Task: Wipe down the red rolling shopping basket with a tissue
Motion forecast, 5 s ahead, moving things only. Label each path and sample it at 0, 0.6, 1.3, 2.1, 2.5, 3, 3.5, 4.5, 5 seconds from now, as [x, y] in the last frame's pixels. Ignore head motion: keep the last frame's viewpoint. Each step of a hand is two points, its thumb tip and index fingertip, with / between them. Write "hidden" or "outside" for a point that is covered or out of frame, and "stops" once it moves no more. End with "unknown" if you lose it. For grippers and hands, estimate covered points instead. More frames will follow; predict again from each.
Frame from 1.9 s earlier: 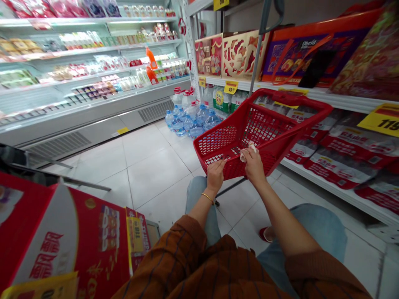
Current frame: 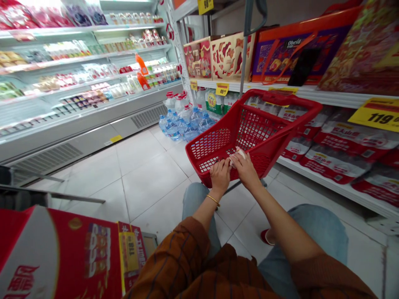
crumpled white tissue: [238, 154] [242, 150] [235, 155] [232, 155] [236, 154] [246, 152] [234, 155] [233, 156] [241, 153]
right hand: [235, 165]/[229, 157] [238, 158]/[233, 152] [232, 166]/[225, 156] [226, 165]/[222, 157] [232, 164]/[227, 156] [241, 160]/[234, 153] [229, 165]/[224, 157] [226, 166]/[222, 158] [237, 162]/[231, 155]

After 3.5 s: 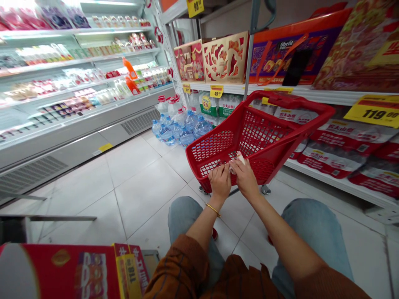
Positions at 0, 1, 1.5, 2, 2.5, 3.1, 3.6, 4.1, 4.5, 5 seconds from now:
red rolling shopping basket: [250, 142] [250, 141] [250, 142] [250, 141] [248, 141] [247, 142] [246, 143] [245, 143] [245, 144] [243, 147]
crumpled white tissue: [239, 159] [238, 160] [246, 156] [246, 155] [241, 158] [262, 150] [244, 158] [254, 154] [260, 149] [253, 153]
right hand: [235, 170]/[228, 162] [232, 172]/[227, 163] [243, 166]/[235, 159] [242, 165]/[235, 158] [235, 170]/[230, 161] [256, 160]/[248, 153] [238, 169]/[232, 160] [250, 163]/[241, 156] [254, 159]/[246, 153] [246, 164]/[240, 157]

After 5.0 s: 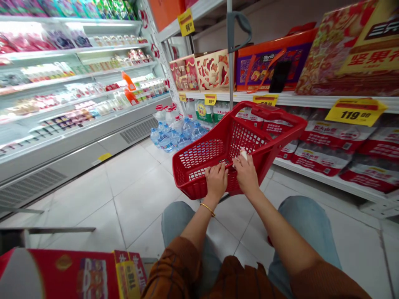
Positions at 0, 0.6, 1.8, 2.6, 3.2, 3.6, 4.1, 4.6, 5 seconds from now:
crumpled white tissue: [243, 154] [239, 159] [243, 156] [242, 158] [259, 147] [241, 157] [254, 149] [256, 148] [252, 150]
left hand: [226, 170]/[225, 163] [227, 171]/[229, 164] [229, 171]/[231, 163] [229, 171]/[231, 163] [228, 172]/[232, 161] [229, 171]/[231, 162] [229, 172]/[232, 161] [234, 169]/[237, 159] [239, 167]/[241, 157]
right hand: [237, 165]/[231, 159] [235, 169]/[228, 162] [238, 167]/[231, 159] [234, 170]/[229, 159] [252, 159]/[246, 150] [234, 168]/[229, 159] [249, 160]/[241, 153] [249, 158]/[244, 152] [243, 161]/[238, 155]

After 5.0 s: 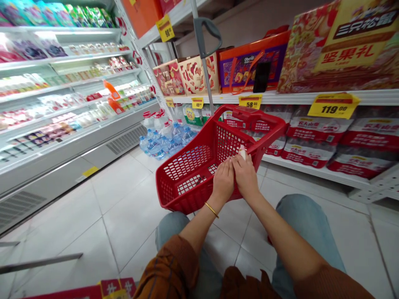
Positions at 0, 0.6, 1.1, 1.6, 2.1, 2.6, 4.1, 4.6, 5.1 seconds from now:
red rolling shopping basket: [219, 158] [219, 158] [219, 158] [218, 160] [220, 160] [220, 159] [233, 154] stops
crumpled white tissue: [242, 153] [245, 151] [262, 143] [240, 154] [261, 144] [248, 154] [247, 173] [247, 182] [246, 177]
left hand: [230, 171]/[232, 161] [228, 174]/[232, 163] [228, 174]/[232, 163] [227, 175]/[232, 163] [229, 175]/[235, 162] [236, 175]/[235, 162] [237, 182]/[243, 173] [231, 180]/[237, 177] [234, 180]/[239, 177]
right hand: [234, 164]/[229, 158] [241, 164]/[233, 158] [258, 153]/[249, 146] [235, 168]/[228, 159] [253, 156]/[247, 145] [244, 166]/[238, 155] [240, 180]/[245, 170] [242, 190]/[245, 181] [239, 184]/[245, 174]

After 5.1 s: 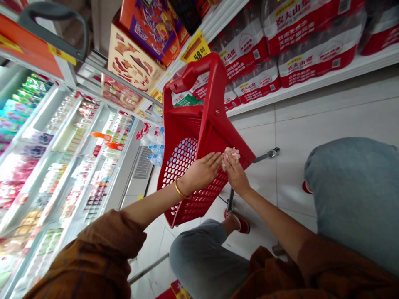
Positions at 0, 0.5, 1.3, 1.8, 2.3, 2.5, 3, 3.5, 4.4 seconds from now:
crumpled white tissue: [231, 157] [241, 163] [232, 161] [233, 165] [225, 165] [226, 166] [234, 169] [232, 171] [214, 160]
left hand: [216, 171]/[222, 162] [216, 172]/[222, 166] [215, 173]/[222, 166] [208, 177]/[216, 170] [206, 178]/[215, 170] [207, 178]/[215, 170] [207, 178]/[214, 170] [206, 178]/[214, 169] [199, 177]/[207, 166]
right hand: [229, 167]/[224, 157] [240, 173]/[235, 164] [231, 171]/[224, 162] [231, 176]/[226, 166] [223, 176]/[217, 168] [226, 177]/[220, 169] [234, 179]/[227, 171] [229, 182]/[229, 170] [208, 176]/[205, 165]

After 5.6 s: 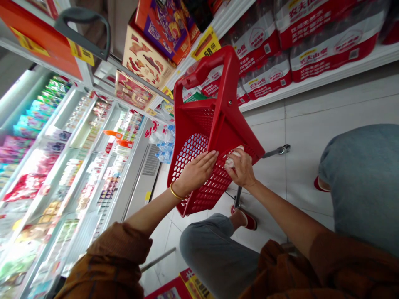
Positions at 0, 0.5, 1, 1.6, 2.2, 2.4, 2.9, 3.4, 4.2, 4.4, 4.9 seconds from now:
crumpled white tissue: [231, 159] [230, 161] [220, 161] [224, 162] [231, 168] [219, 169] [215, 169] [228, 173] [222, 175] [221, 175] [224, 170]
left hand: [210, 169]/[219, 158] [210, 169]/[219, 158] [208, 170]/[215, 157] [207, 170]/[216, 157] [207, 179]/[216, 169] [204, 180]/[213, 169] [203, 180]/[212, 167] [207, 184]/[215, 171] [206, 184]/[216, 173] [208, 187]/[216, 176] [210, 193]/[218, 180]
right hand: [227, 166]/[227, 155] [224, 166]/[232, 151] [221, 165]/[219, 156] [225, 167]/[223, 158] [232, 172]/[232, 163] [220, 173]/[220, 165] [216, 173]/[213, 164] [228, 177]/[226, 168] [225, 179]/[225, 169] [222, 178]/[222, 168] [220, 179]/[216, 170]

